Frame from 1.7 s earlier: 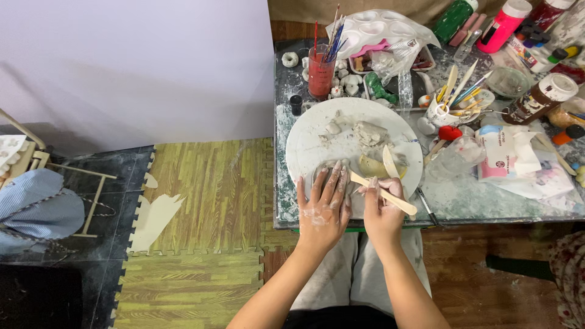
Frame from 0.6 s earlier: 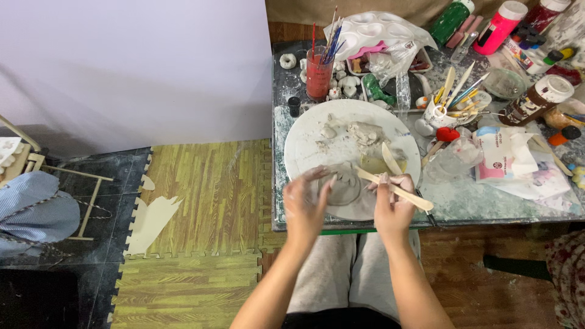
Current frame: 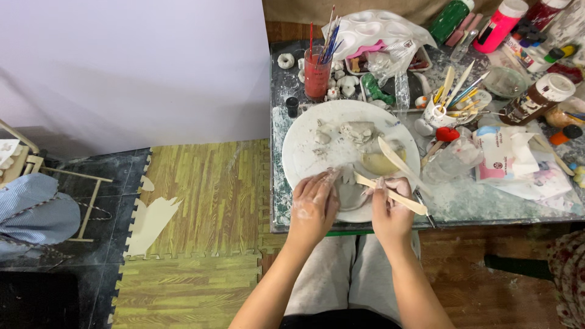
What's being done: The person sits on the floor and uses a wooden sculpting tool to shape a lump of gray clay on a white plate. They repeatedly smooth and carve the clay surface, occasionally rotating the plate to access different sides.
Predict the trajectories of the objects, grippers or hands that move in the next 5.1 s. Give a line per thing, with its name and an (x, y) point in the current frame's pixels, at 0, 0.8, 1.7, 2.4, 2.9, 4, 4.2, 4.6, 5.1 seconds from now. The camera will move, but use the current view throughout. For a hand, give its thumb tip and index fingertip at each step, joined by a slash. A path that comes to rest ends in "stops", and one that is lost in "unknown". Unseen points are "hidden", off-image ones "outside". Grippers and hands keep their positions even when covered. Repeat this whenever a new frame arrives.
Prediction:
wooden sculpting tool: (391, 195) (380, 191) (376, 200) (401, 201) (407, 193) (417, 190) (416, 192) (407, 190) (415, 205)
left hand: (332, 196)/(333, 176) (340, 205)/(336, 174) (347, 203)/(334, 176) (345, 204)/(322, 179) (355, 210)/(350, 173) (366, 213)/(362, 172) (364, 215)/(362, 175) (372, 222)/(366, 178) (363, 219)/(349, 170)
right hand: (377, 187)/(380, 189) (368, 183)/(370, 188) (366, 187)/(370, 192) (389, 187)/(388, 188) (398, 181)/(395, 183) (406, 183)/(405, 180) (404, 185)/(405, 183) (396, 181)/(395, 182) (401, 197)/(407, 194)

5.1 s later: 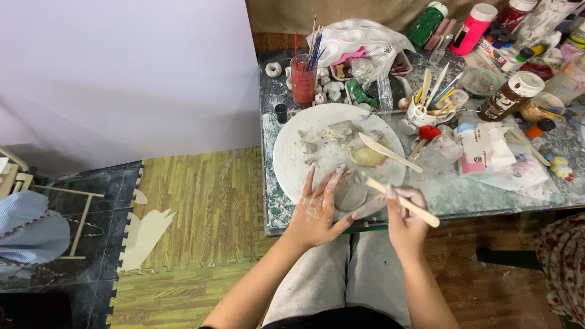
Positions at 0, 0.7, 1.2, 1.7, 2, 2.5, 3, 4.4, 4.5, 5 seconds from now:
wooden sculpting tool: (402, 201) (401, 195) (433, 183) (405, 187) (402, 183) (403, 183) (392, 181) (391, 196) (388, 193) (365, 158)
left hand: (353, 216)/(337, 170) (357, 184)/(357, 176) (303, 146)/(305, 124) (351, 192)/(351, 168) (351, 192)/(351, 168) (348, 183)/(339, 154) (348, 187)/(338, 155) (350, 195)/(353, 165) (350, 194)/(354, 165) (349, 193)/(352, 170)
right hand: (389, 194)/(394, 191) (389, 194)/(387, 192) (417, 180)/(423, 171) (389, 185)/(396, 183) (388, 178)/(394, 178) (389, 182)/(391, 175) (375, 181)/(377, 177) (379, 192)/(380, 185) (377, 189)/(376, 184) (360, 165)/(361, 158)

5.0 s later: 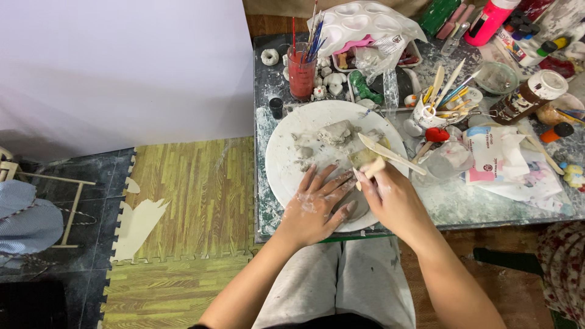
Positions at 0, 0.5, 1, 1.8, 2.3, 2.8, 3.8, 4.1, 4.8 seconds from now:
wooden sculpting tool: (368, 171) (400, 198) (407, 210) (429, 206) (425, 201) (424, 213) (387, 220) stops
left hand: (349, 209)/(353, 182) (347, 211)/(357, 179) (348, 211)/(359, 181) (354, 216)/(357, 179) (355, 217)/(355, 181) (337, 211)/(344, 178) stops
right hand: (362, 179)/(364, 171) (379, 189)/(383, 190) (385, 202)/(387, 198) (425, 204)/(410, 197) (415, 197)/(415, 194) (416, 216)/(412, 196) (375, 212)/(386, 209) (371, 209)/(381, 209) (374, 211)/(380, 207)

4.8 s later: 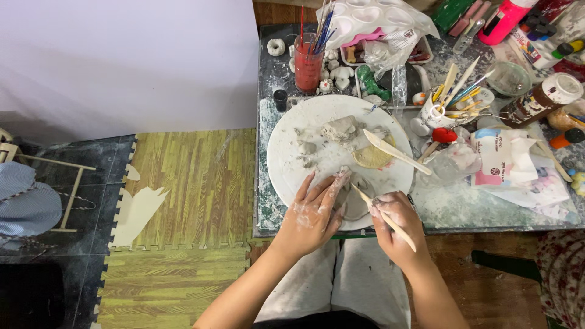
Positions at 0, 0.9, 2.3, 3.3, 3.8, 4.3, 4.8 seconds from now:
wooden sculpting tool: (384, 217) (396, 214) (388, 202) (397, 199) (423, 199) (395, 206) (398, 207)
left hand: (339, 214)/(341, 175) (339, 214)/(341, 176) (340, 216)/(342, 177) (338, 215)/(342, 178) (346, 218)/(354, 188) (343, 215)/(340, 178) (331, 216)/(338, 177)
right hand: (374, 209)/(380, 206) (383, 210)/(389, 206) (375, 198)/(379, 196) (383, 193)/(385, 198) (412, 191)/(417, 194) (382, 205)/(386, 204) (385, 204)/(387, 203)

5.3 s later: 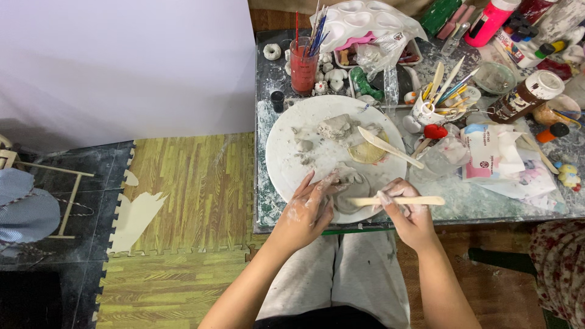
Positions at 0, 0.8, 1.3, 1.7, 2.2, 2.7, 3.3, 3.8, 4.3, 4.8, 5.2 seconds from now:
wooden sculpting tool: (396, 201) (402, 196) (374, 225) (375, 226) (361, 224) (397, 219) (364, 219) (420, 211) (391, 210) (385, 205) (429, 200)
left hand: (331, 208)/(336, 175) (326, 226)/(331, 198) (327, 229)/(327, 196) (317, 225)/(307, 194) (315, 221)/(302, 194) (314, 225)/(313, 199) (317, 221)/(307, 193) (317, 220)/(308, 191) (339, 209)/(339, 174) (338, 208)/(339, 175) (342, 218)/(347, 185)
right hand: (383, 202)/(385, 200) (395, 197)/(393, 190) (356, 230)/(364, 228) (352, 229)/(362, 227) (339, 230)/(348, 229) (364, 223)/(377, 223) (346, 232)/(357, 227) (414, 207)/(404, 208) (377, 206)/(378, 201) (370, 206)/(370, 201) (424, 203)/(438, 186)

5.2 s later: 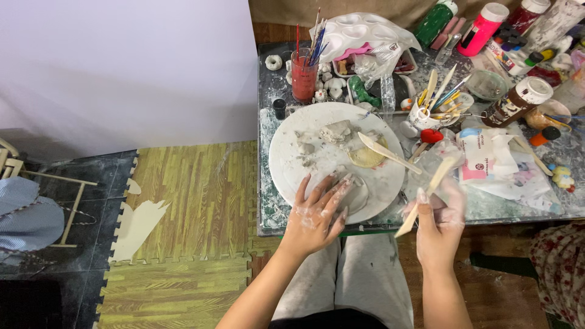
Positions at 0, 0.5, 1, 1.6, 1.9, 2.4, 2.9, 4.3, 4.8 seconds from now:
wooden sculpting tool: (426, 196) (379, 205) (403, 206) (381, 187) (383, 190) (403, 202) (366, 210) (390, 191) (395, 195)
left hand: (343, 214)/(347, 182) (340, 215)/(339, 180) (343, 214)/(338, 177) (348, 218)/(342, 178) (349, 218)/(340, 177) (344, 217)/(339, 175) (345, 212)/(333, 168) (350, 215)/(347, 171) (348, 215)/(341, 172)
right hand: (421, 198)/(434, 182) (384, 229)/(381, 193) (380, 198)/(387, 202) (364, 179)/(370, 186) (367, 180)/(371, 187) (385, 201)/(390, 193) (361, 206)/(362, 198) (373, 185)/(380, 190) (377, 184)/(383, 191)

